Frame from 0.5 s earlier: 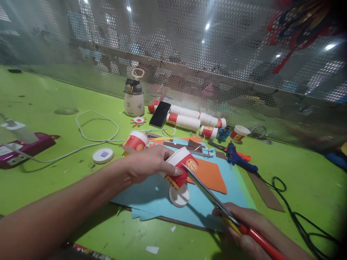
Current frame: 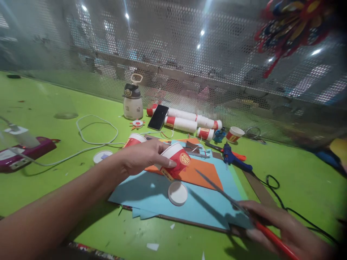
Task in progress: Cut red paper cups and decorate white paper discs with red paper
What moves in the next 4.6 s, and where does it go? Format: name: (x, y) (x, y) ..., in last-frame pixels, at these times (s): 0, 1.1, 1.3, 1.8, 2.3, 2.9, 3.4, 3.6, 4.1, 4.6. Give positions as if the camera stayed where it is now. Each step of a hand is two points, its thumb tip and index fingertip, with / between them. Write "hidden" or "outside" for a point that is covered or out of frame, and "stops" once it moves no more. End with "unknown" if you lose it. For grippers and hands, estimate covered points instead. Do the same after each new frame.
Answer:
red and white paper cup: (175, 160) (210, 213) (210, 211) (204, 206) (210, 192) (207, 180) (202, 177) (200, 177) stops
large scissors with red and yellow handles: (247, 214) (249, 253) stops
left hand: (183, 170)/(183, 167) (212, 219)/(194, 219) (212, 222)/(197, 221) (200, 214)/(193, 215) (212, 202)/(212, 187) (203, 192)/(202, 190) (205, 186)/(200, 188) (204, 185)/(197, 186) (194, 180)/(192, 184) (191, 176)/(191, 181)
right hand: (240, 220)/(231, 205) (213, 210)/(186, 163) (217, 211)/(191, 165) (207, 211)/(185, 163) (210, 203)/(198, 156) (210, 196)/(213, 148) (204, 191)/(207, 153) (200, 188)/(202, 154) (195, 186)/(196, 157) (196, 186)/(197, 159)

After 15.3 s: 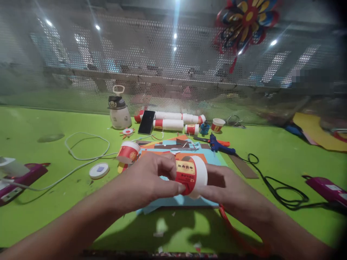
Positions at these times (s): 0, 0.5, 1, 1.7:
left hand: (191, 191)/(191, 192) (193, 188)/(190, 186) (189, 180)/(185, 182) (191, 177)/(189, 182)
right hand: (197, 189)/(180, 174) (187, 182)/(182, 177) (189, 176)/(184, 172) (190, 175)/(186, 169)

